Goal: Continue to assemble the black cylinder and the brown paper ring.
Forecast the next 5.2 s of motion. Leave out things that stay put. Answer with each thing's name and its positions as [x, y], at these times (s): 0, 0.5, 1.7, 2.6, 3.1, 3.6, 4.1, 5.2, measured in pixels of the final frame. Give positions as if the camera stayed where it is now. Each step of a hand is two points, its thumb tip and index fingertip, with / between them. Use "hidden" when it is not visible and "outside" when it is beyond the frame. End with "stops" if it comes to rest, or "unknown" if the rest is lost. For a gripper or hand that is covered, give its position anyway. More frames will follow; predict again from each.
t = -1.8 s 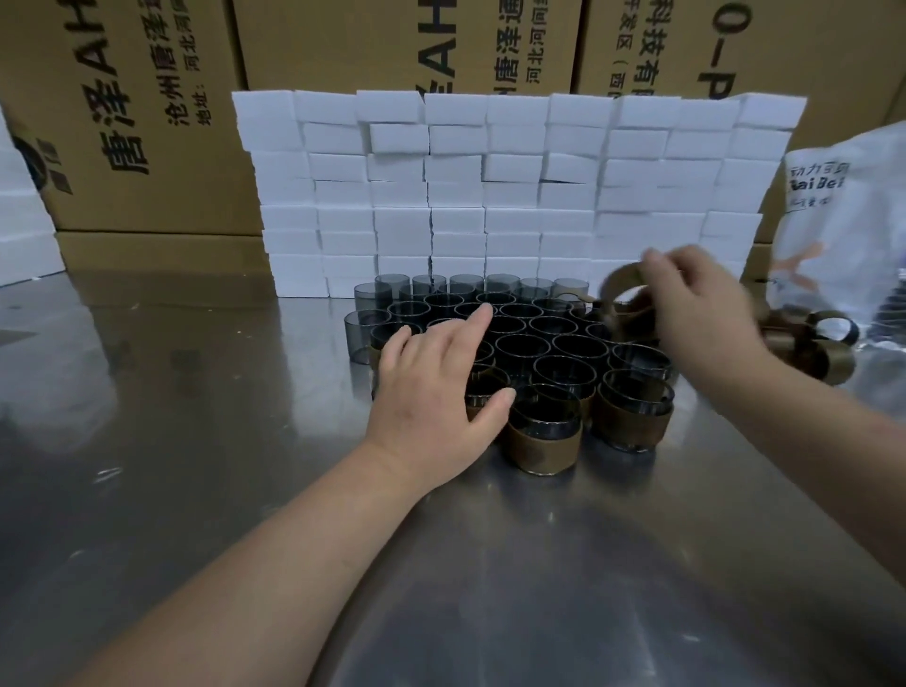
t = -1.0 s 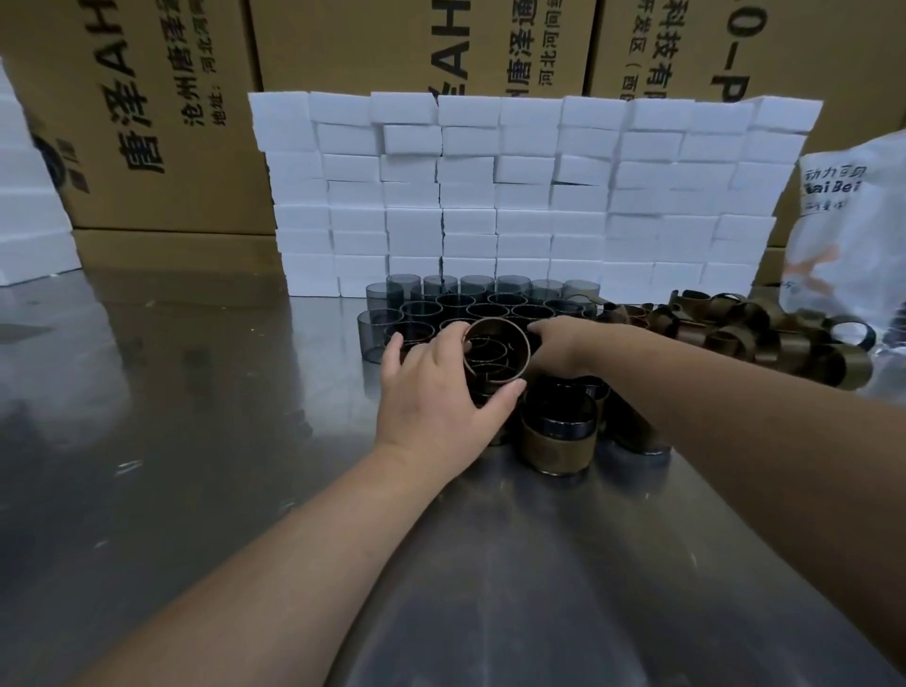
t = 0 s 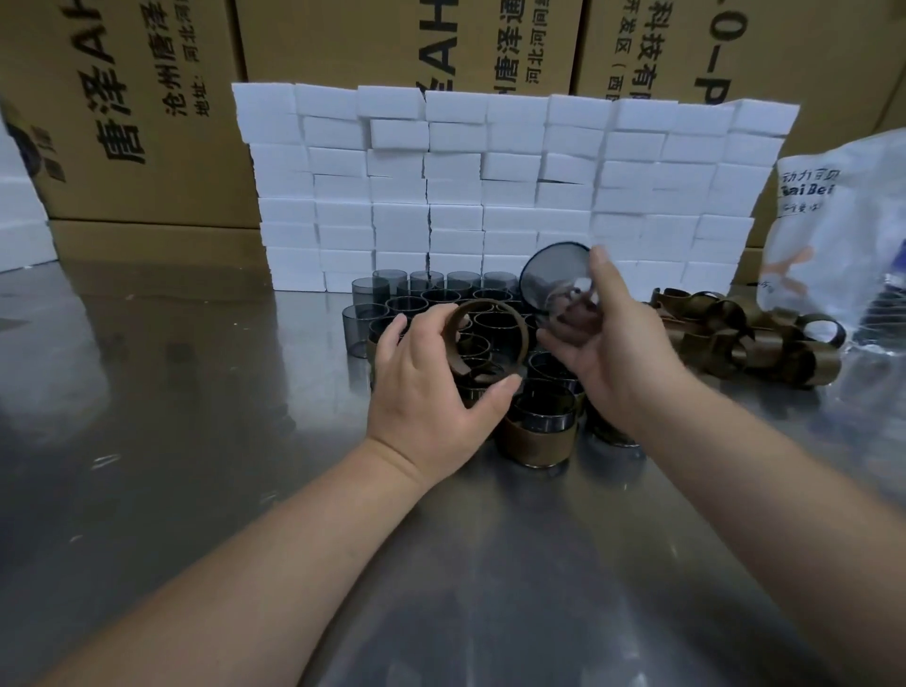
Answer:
brown paper ring: [486, 341] [507, 353] [547, 359] [542, 359] [551, 357] [555, 338] [557, 327] [552, 336]
dark glass cylinder: [562, 286] [562, 345] [547, 356] [543, 360] [548, 358] [553, 340] stops
left hand: [510, 362]/[450, 307] [543, 381]/[482, 296] [514, 368]/[506, 285] [493, 338]/[514, 299] [488, 333]/[511, 293] [506, 324]/[527, 310] [509, 316]/[546, 332] [511, 326]/[551, 326]
right hand: [579, 247]/[554, 279] [572, 341]/[591, 287] [532, 407]/[564, 286] [552, 406]/[555, 309] [557, 402]/[564, 311] [544, 368]/[557, 306] [612, 320]/[527, 325] [596, 333]/[527, 329]

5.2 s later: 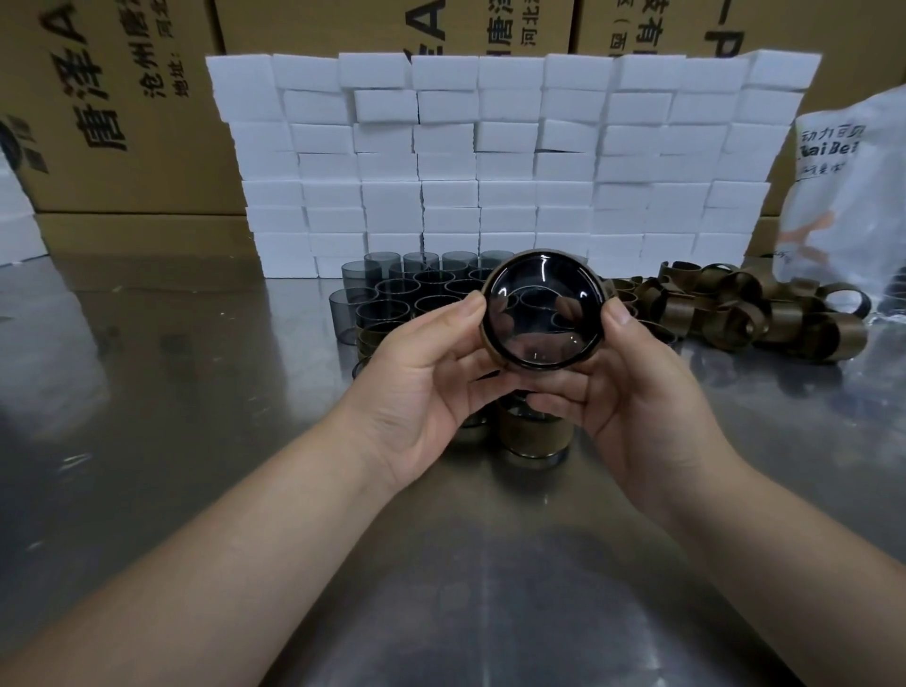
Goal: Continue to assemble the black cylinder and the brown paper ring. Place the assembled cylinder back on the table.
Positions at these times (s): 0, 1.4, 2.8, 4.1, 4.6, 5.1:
brown paper ring: [544, 313] [517, 376] [530, 374] [487, 327] [508, 352] [513, 354]
dark glass cylinder: [544, 310] [514, 401] [530, 350] [497, 312] [511, 340] [511, 337]
left hand: [494, 302]/[542, 302] [500, 341]/[487, 373] [475, 322]/[478, 271] [507, 388]/[502, 345] [502, 384]/[499, 341] [500, 383]/[499, 340]
right hand: [593, 307]/[518, 307] [547, 381]/[524, 358] [503, 381]/[541, 348] [505, 305]/[500, 323] [510, 330]/[513, 345] [617, 250]/[604, 248]

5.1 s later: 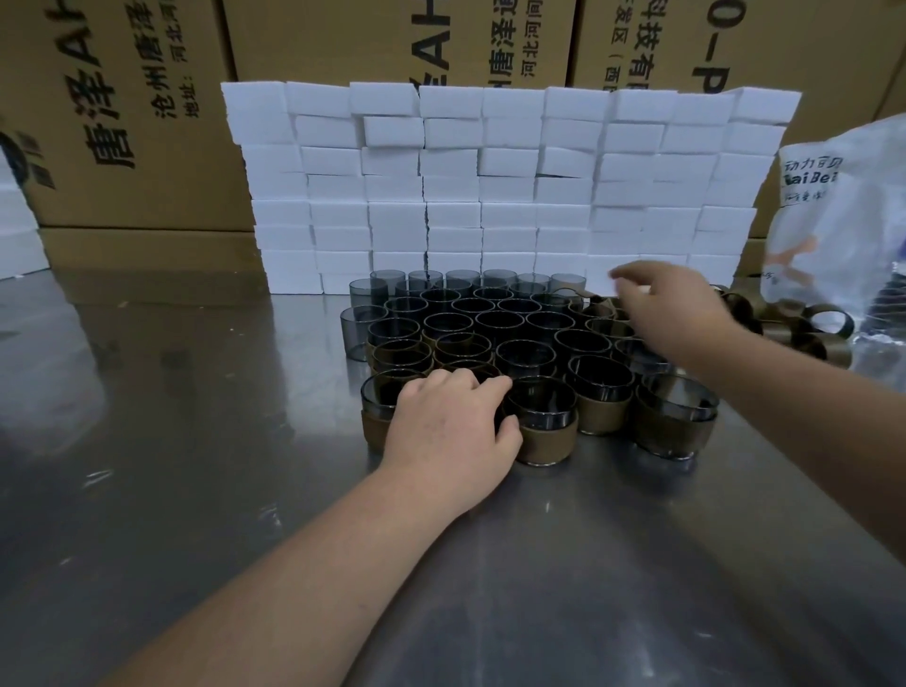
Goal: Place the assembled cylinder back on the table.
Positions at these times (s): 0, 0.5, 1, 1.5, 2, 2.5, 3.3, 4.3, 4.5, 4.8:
brown paper ring: hidden hidden hidden [686, 343] [681, 339] [685, 344] [521, 387] [522, 357] [545, 351] [548, 366]
dark glass cylinder: [549, 324] [549, 324] [549, 324] [549, 324] [549, 324] [549, 324] hidden [568, 233] [609, 286] [574, 358]
left hand: [513, 400]/[510, 359] [513, 399]/[510, 358] [513, 399]/[510, 357] [513, 401]/[510, 358] [513, 399]/[510, 357] [513, 401]/[510, 358] [493, 388]/[498, 365] [534, 392]/[499, 374] [555, 391]/[519, 339] [558, 402]/[505, 294]
right hand: [620, 274]/[607, 272] [704, 359]/[720, 337] [687, 355]/[676, 308] [671, 367]/[665, 308] [681, 354]/[669, 330] [678, 363]/[688, 347] [533, 321]/[529, 321] [603, 217]/[588, 235] [652, 281]/[615, 282] [603, 346]/[575, 330]

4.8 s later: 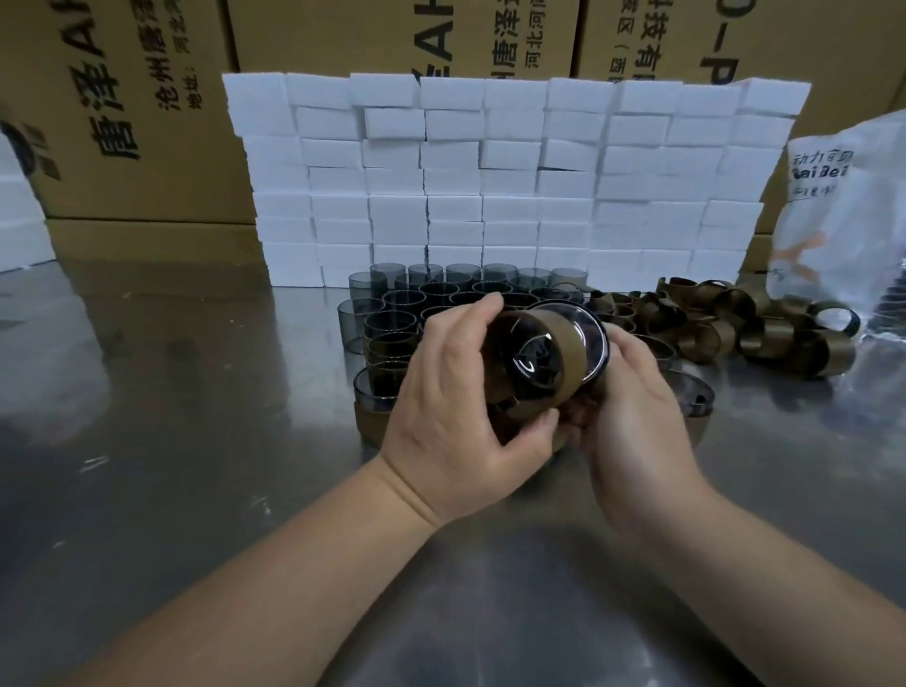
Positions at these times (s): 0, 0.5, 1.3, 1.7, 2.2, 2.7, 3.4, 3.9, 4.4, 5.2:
brown paper ring: [535, 358] [530, 362] [545, 368] [545, 366] [546, 364] [548, 362] [555, 362] [530, 372] [528, 402] [517, 399]
dark glass cylinder: [563, 351] [536, 355] [545, 357] [543, 359] [546, 364] [548, 369] [552, 364] [524, 350] [525, 366] [513, 380]
left hand: [544, 395]/[493, 286] [563, 405]/[506, 298] [504, 347]/[509, 289] [511, 331]/[521, 307] [513, 333]/[526, 327] [500, 326]/[526, 349] [509, 328]/[549, 320] [494, 358]/[487, 281] [486, 377]/[505, 301] [469, 353]/[486, 354]
right hand: [594, 340]/[567, 323] [536, 459]/[550, 301] [532, 416]/[551, 313] [538, 408]/[554, 313] [537, 409]/[542, 318] [566, 405]/[541, 318] [569, 410]/[593, 303] [537, 437]/[522, 315] [538, 431]/[523, 316] [521, 418]/[506, 334]

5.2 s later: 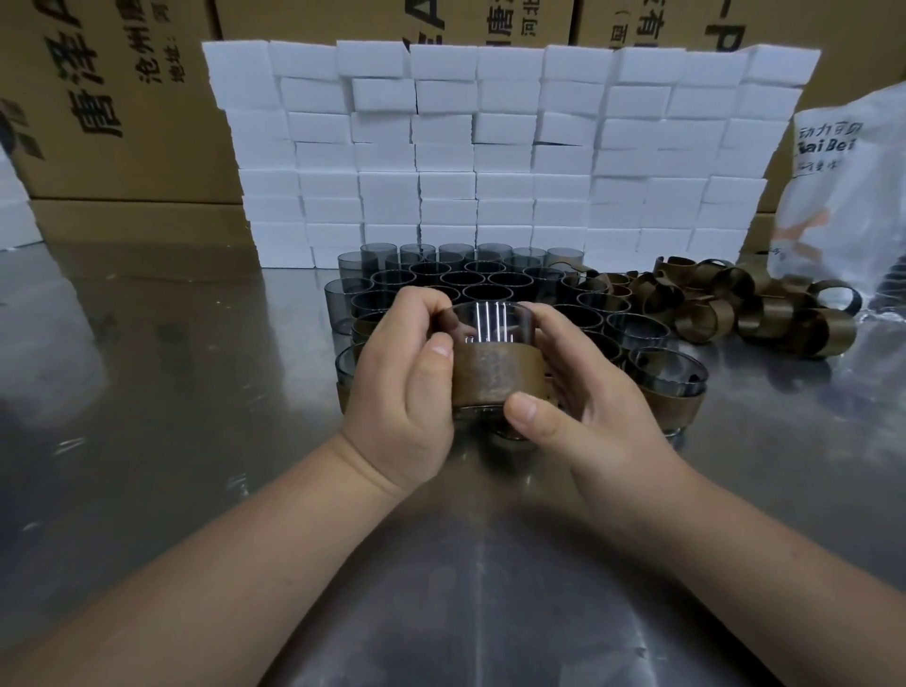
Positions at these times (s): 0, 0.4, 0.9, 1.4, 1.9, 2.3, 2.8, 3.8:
brown paper ring: [498, 375] [493, 363] [496, 356] [505, 351] [507, 354] [508, 356] [506, 356] [502, 336]
dark glass cylinder: [495, 357] [492, 348] [495, 344] [505, 340] [506, 349] [509, 354] [507, 355] [502, 345]
left hand: [447, 327]/[466, 329] [451, 321]/[469, 335] [484, 309]/[505, 314] [515, 349]/[518, 290] [506, 349]/[504, 340] [502, 350]/[492, 351] [500, 348]/[491, 352] [509, 349]/[475, 247]
right hand: [500, 394]/[488, 308] [511, 399]/[502, 309] [513, 400]/[511, 307] [520, 380]/[545, 277] [505, 384]/[503, 309] [508, 390]/[495, 314] [510, 387]/[498, 318] [519, 377]/[506, 299]

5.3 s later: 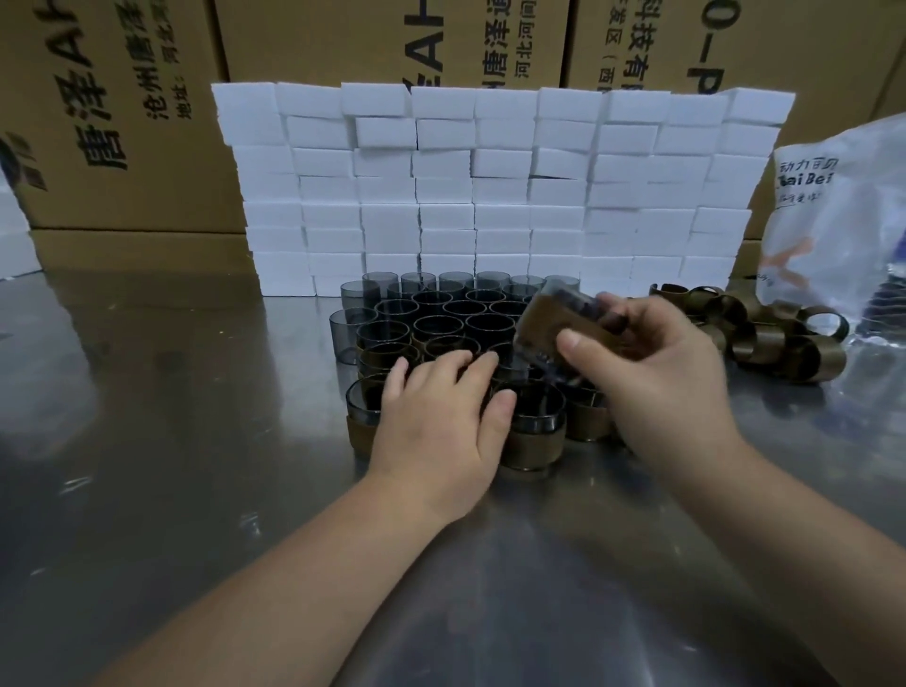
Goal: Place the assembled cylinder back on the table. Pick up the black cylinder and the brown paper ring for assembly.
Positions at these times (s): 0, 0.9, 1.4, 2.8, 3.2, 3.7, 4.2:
brown paper ring: [563, 334] [530, 327] [533, 339] stops
dark glass cylinder: [565, 331] [534, 318] [533, 328] stops
brown paper ring: hidden hidden [592, 304] [510, 371] [505, 382] stops
dark glass cylinder: hidden hidden hidden hidden [576, 312] [571, 314] [572, 244]
left hand: [506, 386]/[494, 345] [515, 403]/[491, 366] [514, 405]/[492, 370] [535, 402]/[486, 311] [522, 390]/[478, 323] [522, 395]/[485, 339] [525, 391]/[480, 321]
right hand: [560, 333]/[589, 334] [528, 308]/[550, 314] [578, 285]/[587, 301] [508, 373]/[488, 323] [595, 300]/[585, 275] [577, 312]/[576, 327] [570, 237]/[573, 198]

